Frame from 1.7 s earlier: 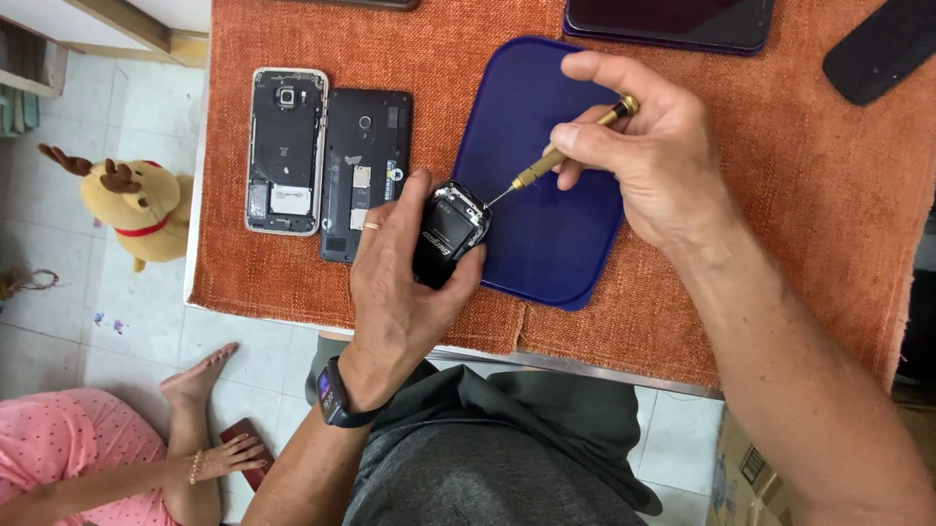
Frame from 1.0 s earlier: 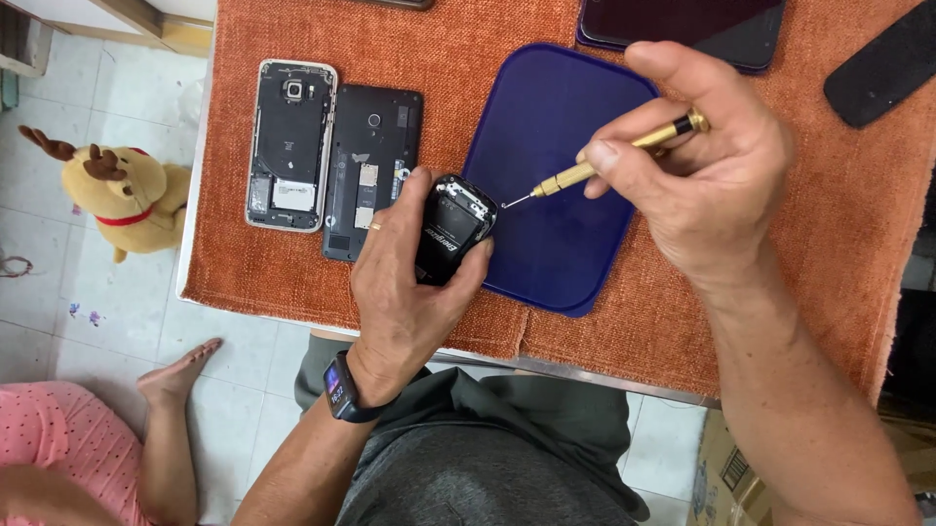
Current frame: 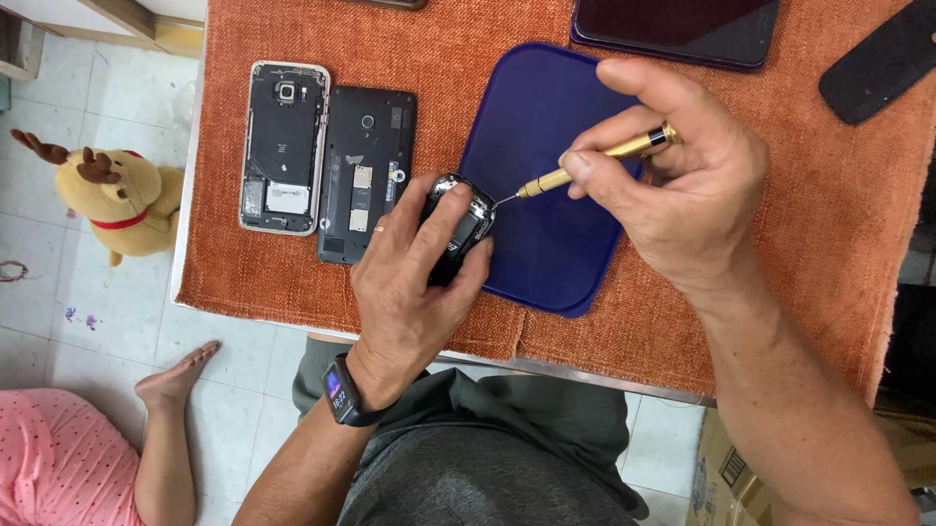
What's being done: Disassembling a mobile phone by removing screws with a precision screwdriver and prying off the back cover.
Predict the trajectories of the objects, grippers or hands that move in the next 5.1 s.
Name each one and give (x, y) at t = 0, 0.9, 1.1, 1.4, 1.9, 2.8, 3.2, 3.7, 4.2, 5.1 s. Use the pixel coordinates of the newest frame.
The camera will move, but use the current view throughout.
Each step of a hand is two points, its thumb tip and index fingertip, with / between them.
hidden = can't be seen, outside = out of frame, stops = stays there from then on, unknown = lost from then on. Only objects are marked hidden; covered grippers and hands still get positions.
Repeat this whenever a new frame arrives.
gold precision screwdriver: (588, 167) (592, 180) (597, 182) (599, 186) (598, 188) (598, 193) (595, 195) (594, 191) (601, 184) (626, 126)
small black Energizer phone: (450, 231) (445, 235) (449, 235) (450, 236) (456, 238) (459, 242) (460, 241) (459, 243) (458, 244) (470, 228)
left hand: (481, 247)/(462, 189) (479, 242)/(421, 168) (483, 243)/(411, 166) (485, 242)/(421, 168) (492, 243)/(443, 175) (495, 247)/(452, 179) (499, 242)/(451, 180) (501, 237)/(453, 178) (506, 238)/(464, 187) (501, 222)/(468, 169)
right hand: (572, 156)/(613, 70) (576, 155)/(627, 88) (580, 159)/(635, 89) (583, 157)/(638, 94) (579, 159)/(632, 98) (573, 161)/(628, 104) (568, 165)/(622, 107) (567, 162)/(618, 98) (580, 148)/(618, 84) (649, 97)/(639, 57)

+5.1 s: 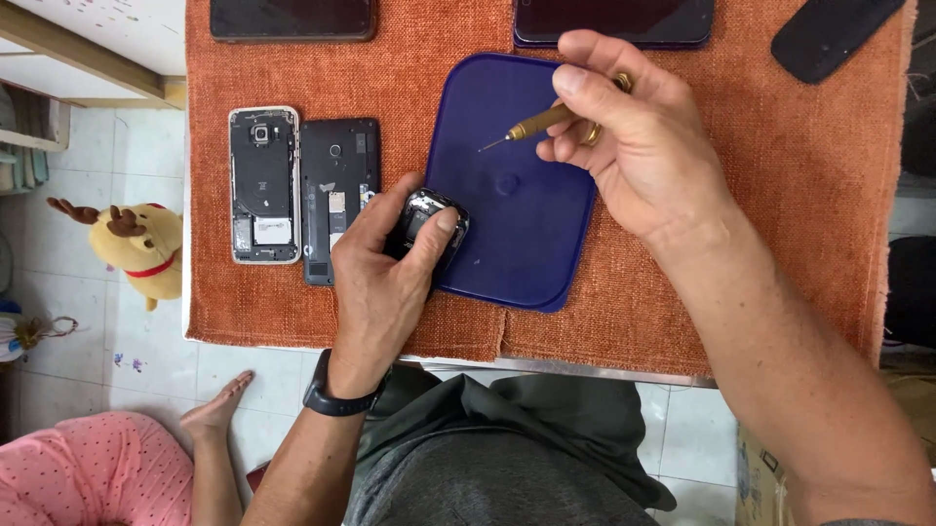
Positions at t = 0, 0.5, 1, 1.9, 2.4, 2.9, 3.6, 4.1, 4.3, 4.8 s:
gold precision screwdriver: (559, 114) (552, 132) (509, 203) (500, 191) (513, 165) (523, 157) (536, 167) (512, 198) (500, 200) (561, 167)
small black Energizer phone: (426, 232) (454, 201) (429, 196) (429, 196) (429, 196) (429, 196) (429, 196) (429, 196) (429, 196) (448, 196)
left hand: (453, 222)/(419, 175) (466, 204)/(464, 163) (441, 274)/(434, 257) (446, 269)/(437, 248) (436, 248)/(444, 217) (424, 229)/(431, 205) (440, 237)/(439, 215) (444, 229)/(440, 212) (442, 227)/(437, 207) (470, 229)/(447, 166)
right hand: (571, 83)/(561, 45) (549, 126)/(562, 15) (494, 202)/(468, 151) (488, 183)/(474, 110) (509, 156)/(518, 55) (521, 148)/(539, 36) (530, 151)/(564, 33) (507, 191)/(514, 119) (495, 209)/(491, 131) (552, 159)/(535, 93)

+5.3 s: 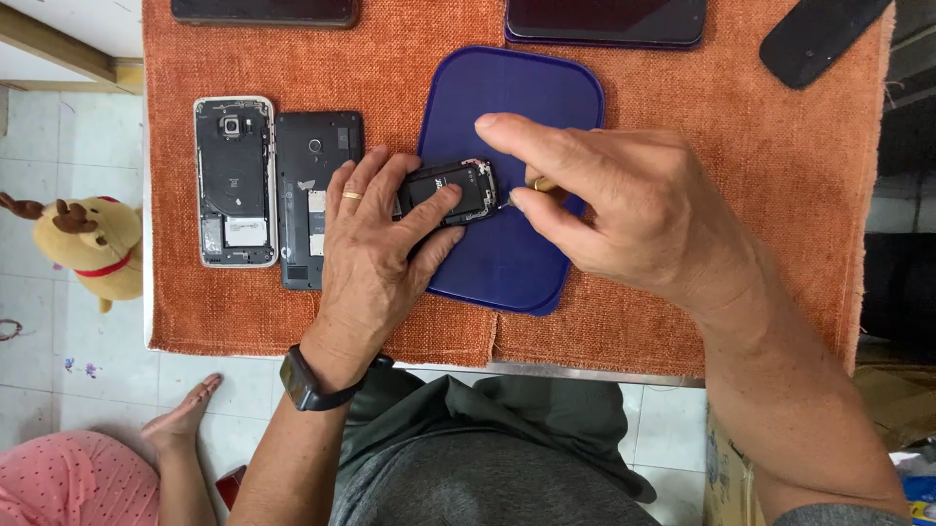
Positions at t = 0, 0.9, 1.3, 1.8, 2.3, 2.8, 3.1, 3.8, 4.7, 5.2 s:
gold precision screwdriver: (538, 187) (515, 187) (482, 190) (504, 166) (498, 165) (503, 173) (497, 176) (505, 170) (502, 165) (489, 175)
right hand: (525, 183)/(500, 122) (505, 185)/(465, 133) (482, 184)/(424, 143) (484, 161)/(456, 125) (493, 164)/(441, 111) (481, 165)/(474, 152) (485, 158)/(473, 164) (493, 160)/(473, 138) (493, 163)/(456, 91) (485, 173)/(442, 136)

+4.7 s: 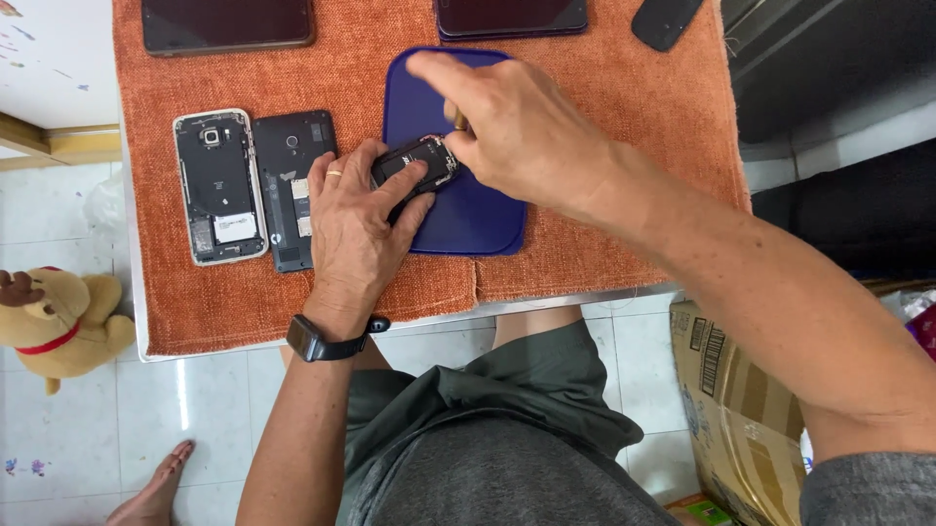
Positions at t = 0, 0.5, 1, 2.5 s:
right hand: (451, 124)/(418, 64) (448, 126)/(414, 95) (456, 124)/(421, 89) (454, 123)/(439, 94)

